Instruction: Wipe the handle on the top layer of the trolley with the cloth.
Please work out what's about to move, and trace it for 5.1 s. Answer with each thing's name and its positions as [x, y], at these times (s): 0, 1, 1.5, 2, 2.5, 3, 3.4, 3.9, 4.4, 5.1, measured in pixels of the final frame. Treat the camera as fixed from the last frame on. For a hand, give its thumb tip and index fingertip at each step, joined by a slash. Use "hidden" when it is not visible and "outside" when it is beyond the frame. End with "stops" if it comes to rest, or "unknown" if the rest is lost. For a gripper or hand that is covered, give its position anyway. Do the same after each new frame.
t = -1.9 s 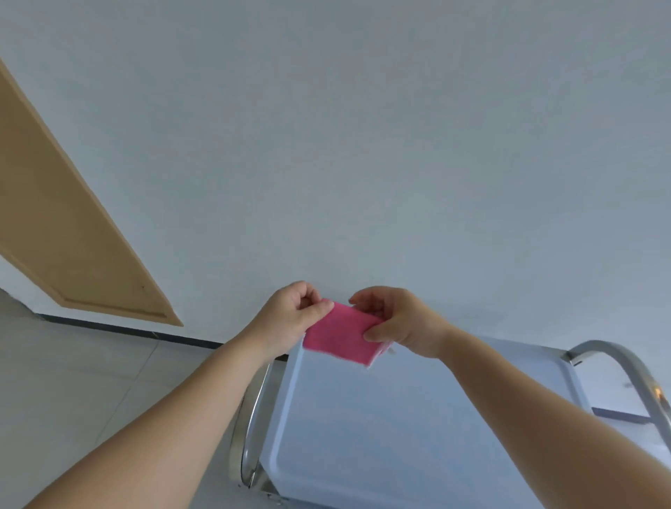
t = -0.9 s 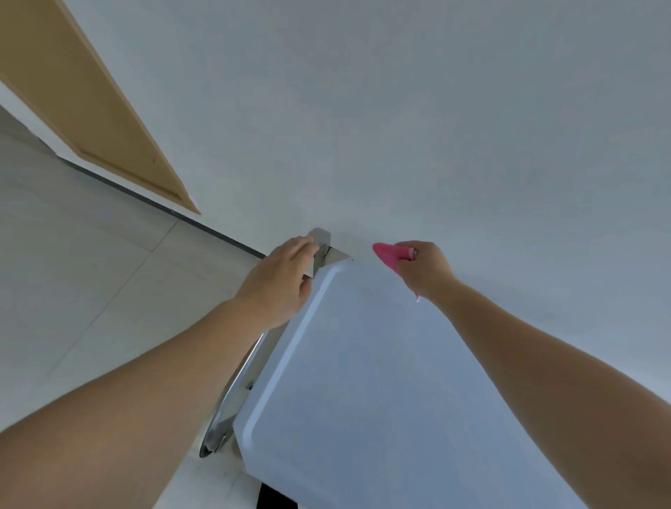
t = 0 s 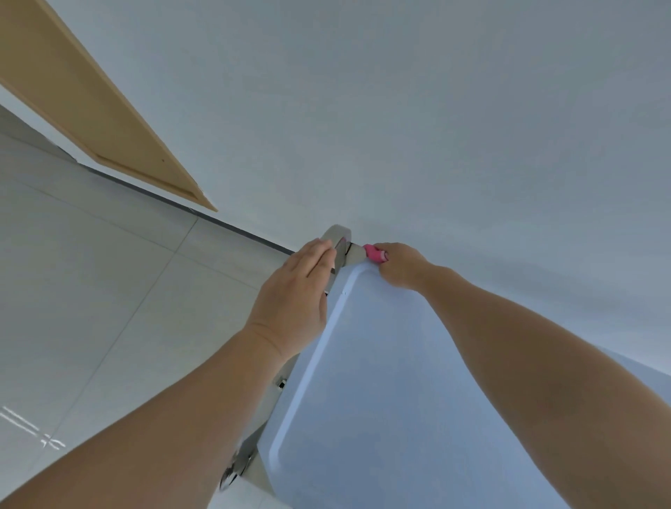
folded pink cloth: [376, 254] [434, 281] [466, 294] [491, 305] [527, 320] [556, 333] [570, 339] [607, 357] [648, 377] outside
left hand: [316, 284]/[326, 254] [309, 288]/[326, 253] [359, 342]/[386, 326] [394, 368]/[417, 357] [430, 382]/[452, 374] [458, 386]/[481, 379] [477, 386]/[499, 381] [523, 388]/[542, 378] [574, 397]/[595, 378] [632, 413]/[654, 392]
right hand: [384, 257]/[367, 258] [451, 290]/[430, 287] [483, 306]/[461, 297] [510, 316]/[487, 308] [547, 332]/[525, 326] [581, 345]/[555, 338] [594, 352]/[570, 345] [633, 373]/[603, 357] outside/[645, 375] outside

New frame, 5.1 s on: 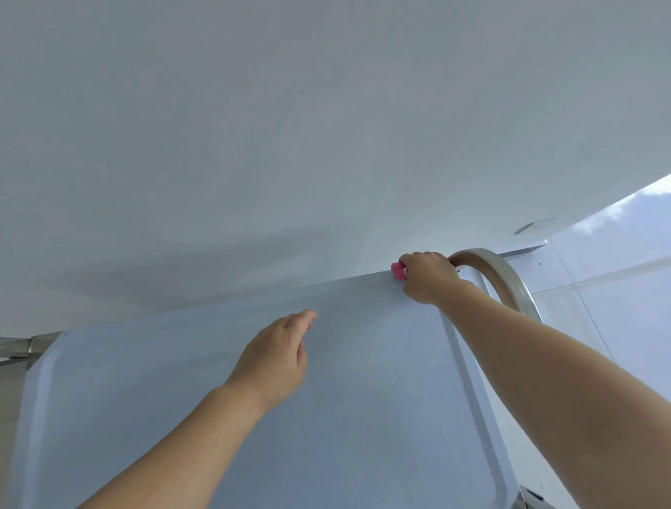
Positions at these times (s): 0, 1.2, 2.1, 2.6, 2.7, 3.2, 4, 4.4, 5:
folded pink cloth: [402, 271] outside outside [624, 475] [615, 465] [616, 485] outside outside outside
left hand: [298, 337]/[313, 306] outside outside [599, 501]/[610, 471] [586, 495]/[602, 464] outside outside outside outside
right hand: [415, 273]/[404, 268] outside outside [649, 445]/[636, 434] [635, 432]/[620, 427] [654, 497]/[589, 464] outside outside outside/[572, 502]

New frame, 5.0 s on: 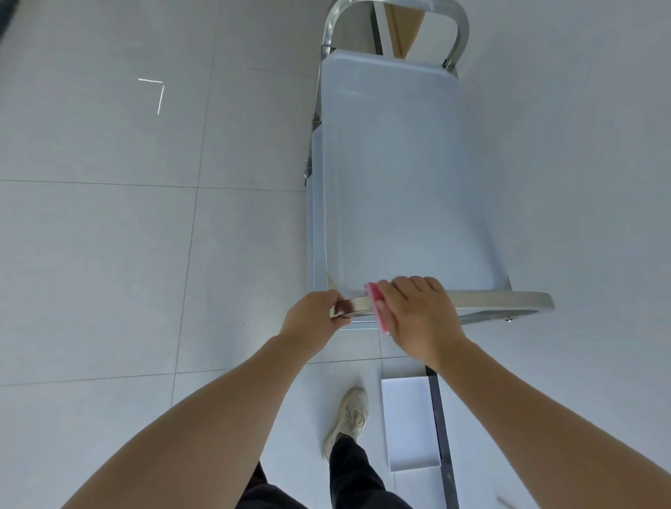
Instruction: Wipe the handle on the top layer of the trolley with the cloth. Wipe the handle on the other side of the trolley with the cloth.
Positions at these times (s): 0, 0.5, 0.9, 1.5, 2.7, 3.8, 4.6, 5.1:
folded pink cloth: [379, 305] [405, 304] [478, 305] [542, 297] [384, 300] [284, 117] outside outside
left hand: [347, 316]/[341, 312] [374, 317]/[366, 317] [378, 322]/[369, 322] [381, 322]/[371, 321] [359, 289]/[375, 280] [243, 117]/[264, 86] outside outside
right hand: [382, 294]/[387, 290] [417, 293]/[417, 295] [496, 293]/[486, 295] [563, 292]/[527, 290] [392, 280]/[384, 291] [311, 134]/[308, 101] outside outside

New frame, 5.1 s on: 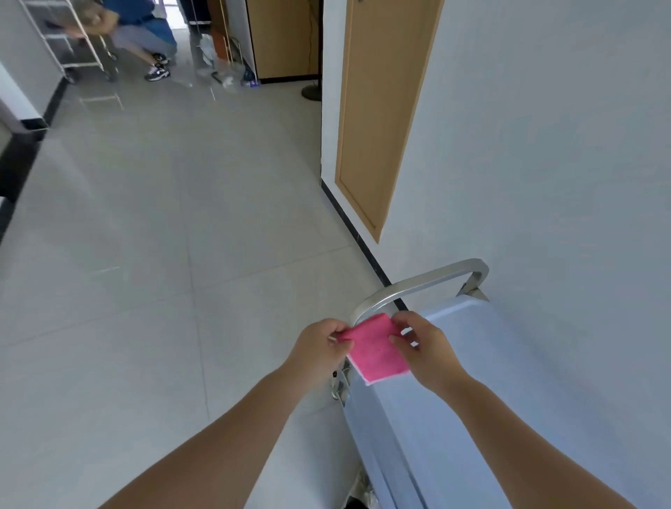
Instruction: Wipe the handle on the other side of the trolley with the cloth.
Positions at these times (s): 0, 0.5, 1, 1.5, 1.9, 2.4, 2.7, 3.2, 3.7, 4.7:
folded pink cloth: [375, 348] [394, 285] [378, 286] [374, 290] [403, 283] [403, 282] [426, 276] [471, 263] [461, 261] [414, 276]
left hand: [348, 341]/[353, 335] [374, 276]/[374, 275] [353, 298]/[358, 295] [361, 319]/[354, 318] [363, 319]/[365, 314] [394, 297]/[379, 298] [392, 299]/[380, 300] [391, 299]/[381, 300] [393, 298]/[381, 298] [348, 315]/[346, 308]
right hand: [398, 336]/[386, 327] [412, 274]/[408, 262] [373, 291]/[371, 288] [367, 293]/[371, 295] [408, 268]/[407, 283] [407, 272]/[405, 280] [432, 259]/[427, 271] [475, 256]/[462, 262] [470, 255]/[458, 265] [394, 281]/[391, 288]

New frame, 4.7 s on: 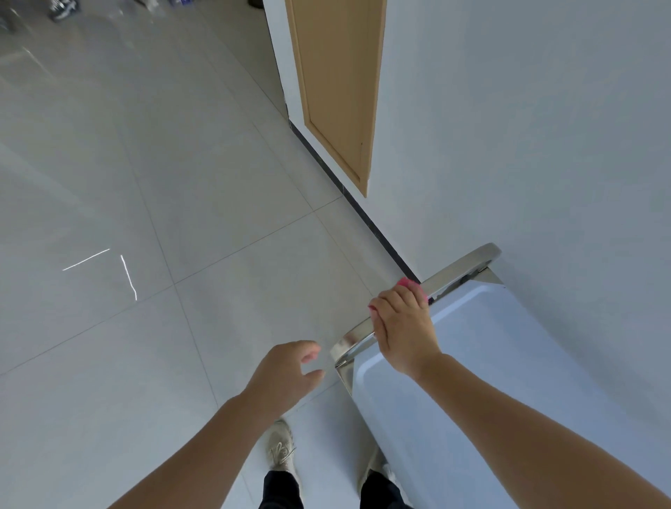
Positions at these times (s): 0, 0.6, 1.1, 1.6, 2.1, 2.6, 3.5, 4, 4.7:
folded pink cloth: [404, 294] [365, 338] [298, 362] [375, 337] [439, 284] [394, 289] [264, 228] [345, 176] [431, 267]
left hand: [320, 367]/[318, 353] [263, 369]/[269, 357] [238, 343]/[255, 327] [373, 312]/[369, 322] [439, 258]/[443, 255] [406, 263]/[413, 263] [280, 205]/[280, 204] [356, 174]/[357, 173] [450, 247]/[457, 246]
right hand: [377, 308]/[376, 311] [348, 375]/[346, 366] [299, 341]/[289, 335] [404, 312]/[375, 313] [442, 308]/[443, 297] [394, 320]/[405, 304] [263, 260]/[264, 244] [345, 160]/[350, 187] [434, 268]/[447, 272]

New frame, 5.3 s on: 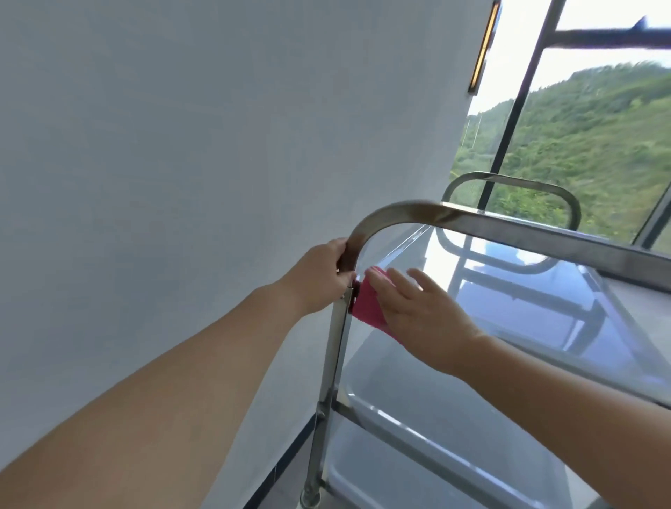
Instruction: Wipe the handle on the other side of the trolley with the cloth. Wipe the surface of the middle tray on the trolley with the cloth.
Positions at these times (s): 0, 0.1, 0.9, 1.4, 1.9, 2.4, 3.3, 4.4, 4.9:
folded pink cloth: [371, 300] [372, 299] [381, 296] [418, 311] [485, 341] [580, 378] [466, 328] [363, 276] outside
left hand: [353, 273]/[364, 258] [352, 271]/[362, 260] [363, 270]/[361, 265] [360, 270]/[362, 260] [358, 272]/[360, 268] [359, 272]/[358, 271] [359, 271]/[358, 269] [341, 229]/[334, 278] outside
right hand: [400, 323]/[389, 294] [402, 316]/[386, 289] [385, 318]/[367, 277] [431, 333]/[413, 295] [502, 367]/[475, 320] [603, 413]/[581, 356] [464, 351]/[448, 306] [384, 303]/[372, 260] outside

